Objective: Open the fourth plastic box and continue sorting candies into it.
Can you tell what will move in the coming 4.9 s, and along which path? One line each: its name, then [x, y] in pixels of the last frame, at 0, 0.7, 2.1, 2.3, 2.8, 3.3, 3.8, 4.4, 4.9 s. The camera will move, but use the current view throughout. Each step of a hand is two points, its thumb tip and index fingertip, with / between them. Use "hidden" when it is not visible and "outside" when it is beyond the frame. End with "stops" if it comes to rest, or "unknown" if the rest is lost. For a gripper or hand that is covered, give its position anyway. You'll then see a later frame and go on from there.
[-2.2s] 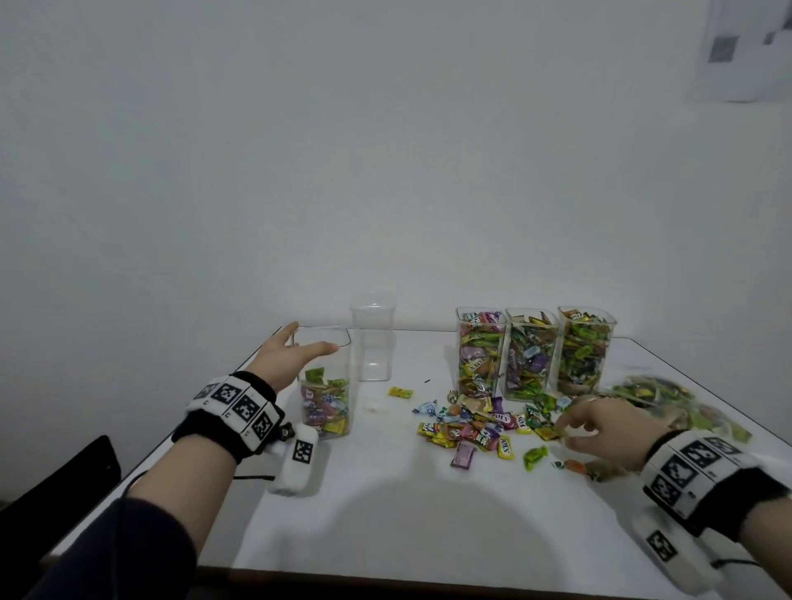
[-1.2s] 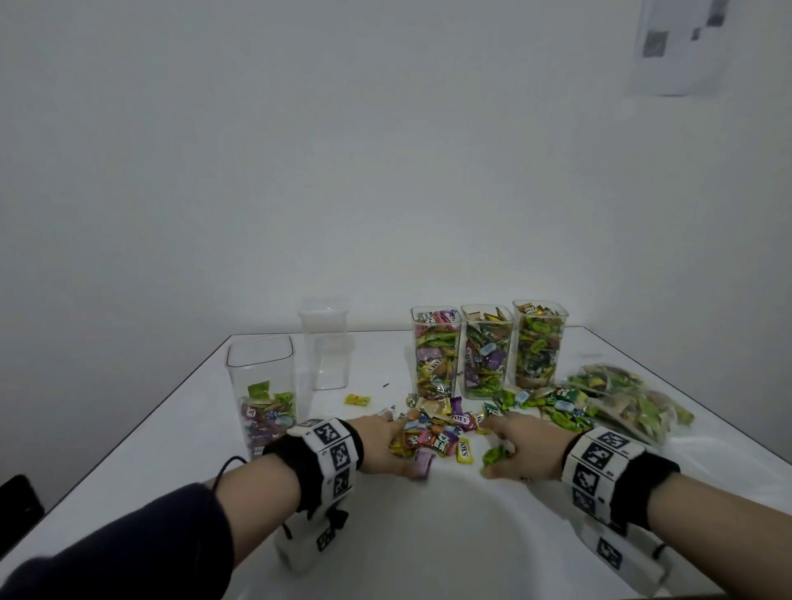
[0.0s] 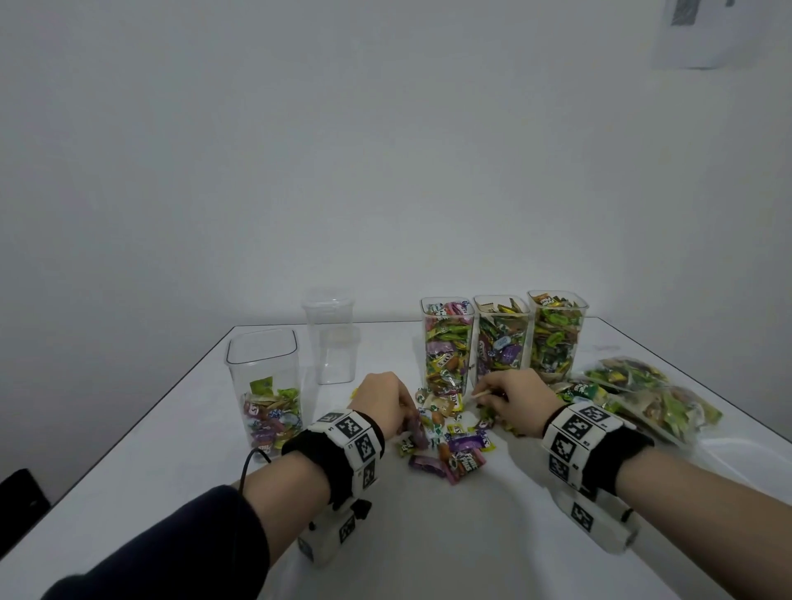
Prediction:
clear plastic box with candies: [267, 391] [267, 391] [258, 403] [259, 407] [260, 398] [260, 386] stops
handful of candies with purple wrapper: [415, 427] [327, 329] hidden hidden hidden hidden hidden hidden hidden
handful of candies with beige wrapper: [478, 400] [484, 395] [261, 317] [255, 345] hidden hidden hidden hidden hidden
handful of candies with orange wrapper: hidden hidden hidden hidden hidden hidden hidden [429, 437] [424, 419]
handful of purple and yellow candies: hidden hidden hidden hidden hidden hidden hidden [471, 442] [480, 401]
left hand: [404, 407]/[414, 411] [313, 316]/[318, 318] [287, 369]/[238, 329] [286, 369]/[237, 328] [281, 367]/[227, 322] [405, 428]/[407, 386] [435, 475]/[430, 402] [427, 457]/[442, 427] [419, 409]/[424, 404]
right hand: [479, 391]/[474, 391] [483, 398]/[473, 393] [278, 315]/[254, 311] [277, 332]/[249, 333] [333, 339]/[311, 342] [479, 486]/[464, 441] [474, 481]/[476, 400] [479, 446]/[466, 426] [478, 400]/[472, 393]

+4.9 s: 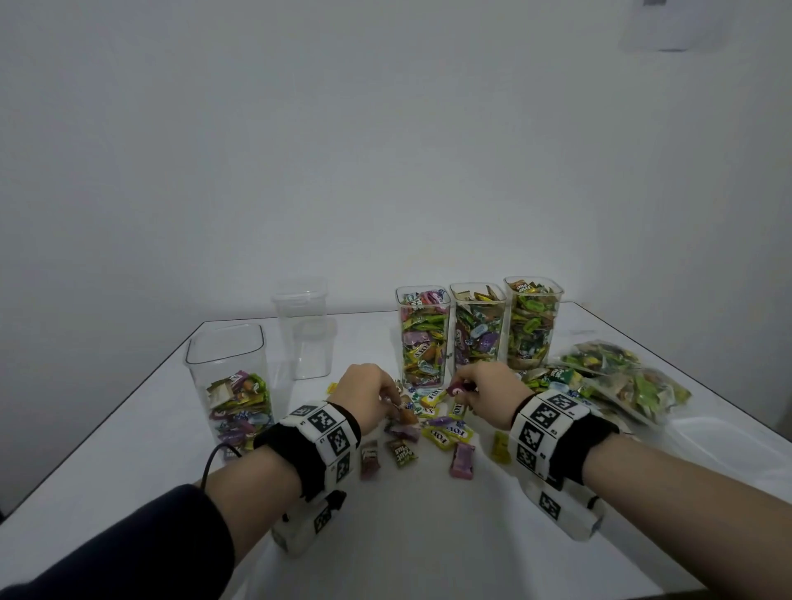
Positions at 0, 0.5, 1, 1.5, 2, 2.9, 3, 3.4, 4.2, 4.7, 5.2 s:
clear plastic box with candies: [233, 386] [233, 386] [233, 386] [233, 386] [227, 401] [232, 402] [231, 399] [227, 391] stops
handful of candies with orange wrapper: [401, 412] [389, 397] [308, 332] hidden hidden hidden hidden hidden hidden hidden hidden
handful of purple and yellow candies: [458, 391] [452, 378] [433, 384] [358, 370] [285, 301] hidden hidden hidden hidden hidden hidden
handful of yellow and green candies: hidden hidden hidden hidden hidden hidden hidden hidden hidden [404, 424] [395, 404]
left hand: [396, 402]/[401, 397] [389, 391]/[383, 387] [304, 334]/[299, 333] [242, 331]/[234, 336] [246, 371]/[207, 339] [246, 373]/[197, 343] [246, 371]/[182, 332] [314, 388]/[308, 345] [422, 457]/[418, 399] [419, 452]/[423, 405] [412, 412]/[409, 399]
right hand: [455, 390]/[449, 383] [450, 380]/[443, 373] [420, 393]/[413, 387] [358, 370]/[356, 361] [289, 303]/[288, 290] [235, 335]/[233, 334] [256, 329]/[252, 329] [393, 384]/[382, 380] [448, 474]/[462, 407] [438, 435]/[420, 402] [447, 418]/[438, 409]

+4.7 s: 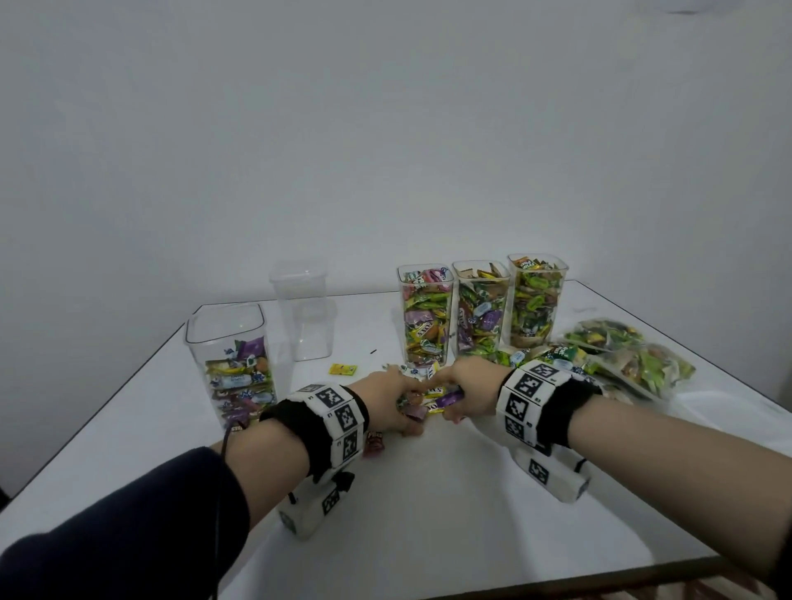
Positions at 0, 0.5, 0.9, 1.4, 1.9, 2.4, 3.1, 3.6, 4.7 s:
clear plastic box with candies: [234, 365] [234, 365] [234, 365] [234, 365] [234, 365] [234, 365] [229, 382] [230, 380] [227, 366]
handful of yellow and green candies: [407, 403] [399, 383] [394, 371] [363, 374] [192, 297] hidden hidden hidden hidden
handful of purple candies: [448, 397] [449, 384] [451, 366] [433, 371] [351, 340] [313, 316] [227, 297] hidden hidden
left hand: [423, 430]/[427, 384] [415, 390]/[412, 378] [409, 380]/[404, 364] [381, 385]/[374, 363] [231, 298]/[213, 278] [247, 293]/[237, 289] [245, 344]/[194, 311] [241, 343]/[178, 310] [389, 424]/[358, 355]
right hand: [442, 414]/[424, 381] [451, 396]/[441, 388] [441, 374]/[437, 361] [423, 378]/[417, 365] [342, 343]/[336, 332] [302, 314]/[300, 301] [217, 294]/[210, 281] [263, 301]/[251, 303] [415, 432]/[430, 368]

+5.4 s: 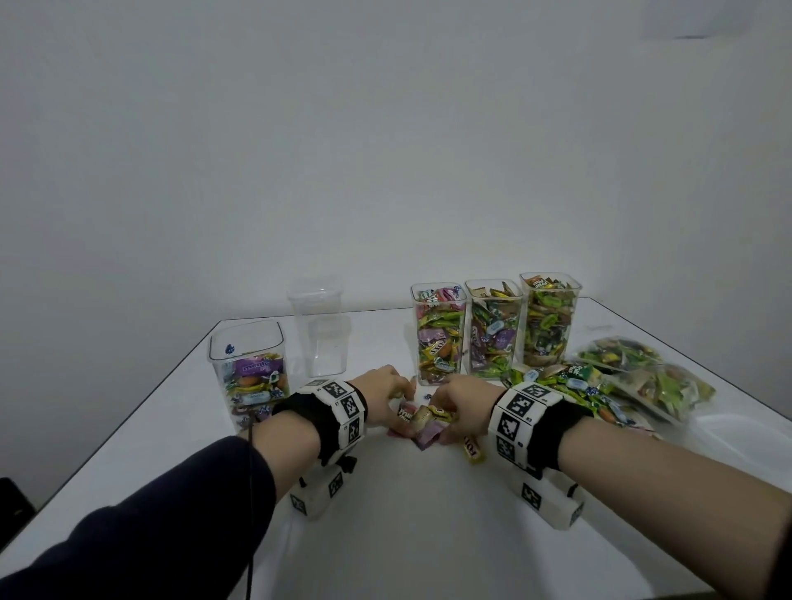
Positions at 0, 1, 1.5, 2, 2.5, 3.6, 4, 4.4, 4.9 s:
clear plastic box with candies: [251, 374] [251, 374] [251, 374] [251, 374] [249, 397] [255, 389] stops
handful of candies with red wrapper: [406, 413] [396, 407] [348, 368] [246, 322] hidden hidden hidden hidden hidden
handful of orange and yellow candies: [438, 414] [447, 397] [433, 373] [332, 351] [268, 297] hidden hidden hidden hidden
left hand: [411, 433]/[410, 400] [406, 424]/[401, 399] [368, 384]/[363, 353] [269, 330]/[257, 304] [264, 366]/[218, 324] [288, 377]/[270, 310] [420, 491]/[425, 418] [447, 453]/[434, 389] [446, 434]/[434, 381]
right hand: [435, 440]/[436, 407] [456, 397]/[442, 395] [428, 380]/[421, 363] [323, 360]/[319, 345] [259, 302]/[246, 289] [349, 364]/[334, 361] [485, 488]/[468, 443] [483, 481]/[459, 458] [523, 416]/[515, 392]

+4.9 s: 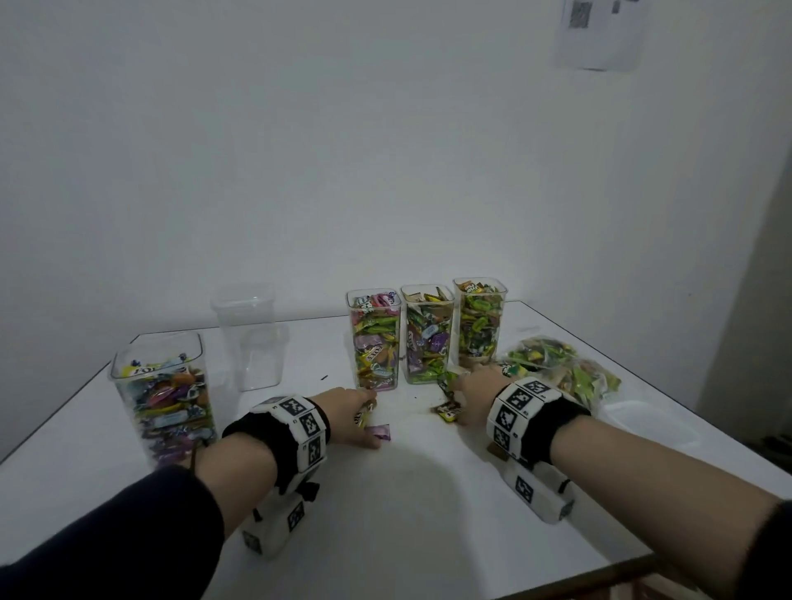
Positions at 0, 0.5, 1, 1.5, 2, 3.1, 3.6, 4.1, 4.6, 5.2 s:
handful of gold-wrapped candies: [365, 413] [368, 420] [360, 391] [317, 392] [150, 313] hidden hidden hidden hidden hidden
handful of green and brown candies: hidden [467, 386] [448, 380] [437, 364] [326, 338] [153, 339] [172, 348] hidden hidden hidden
left hand: [382, 440]/[371, 387] [380, 441]/[381, 419] [378, 404]/[370, 391] [342, 399]/[332, 390] [187, 320]/[174, 311] [147, 342]/[138, 317] [149, 345]/[157, 347] [166, 351]/[158, 327] [164, 342]/[163, 327] [405, 465]/[396, 420]
right hand: [457, 415]/[450, 393] [478, 397]/[464, 386] [459, 377]/[433, 375] [445, 357]/[424, 353] [338, 342]/[316, 335] [164, 346]/[129, 351] [191, 312]/[153, 321] [166, 351]/[163, 359] [269, 352]/[242, 353] [505, 476]/[494, 447]

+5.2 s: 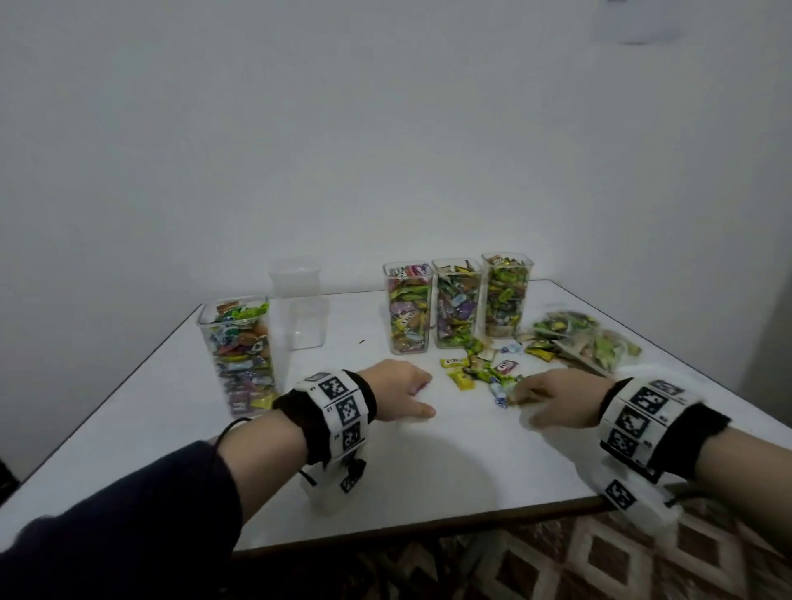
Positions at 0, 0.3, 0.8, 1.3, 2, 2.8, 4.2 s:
handful of yellow candies: [458, 374] [458, 374] [467, 377] [457, 375] [385, 328] [239, 308] hidden
handful of green and beige candies: hidden hidden [510, 380] [520, 380] [485, 346] [277, 280] [247, 309]
left hand: [436, 407]/[428, 374] [470, 411]/[450, 365] [474, 392]/[478, 357] [450, 378]/[462, 364] [389, 335]/[387, 312] [232, 294]/[231, 286] [230, 321]/[203, 287]
right hand: [524, 422]/[516, 399] [528, 417]/[528, 374] [513, 393]/[507, 374] [526, 382]/[517, 380] [496, 338]/[488, 340] [270, 276]/[265, 271] [263, 286]/[252, 279]

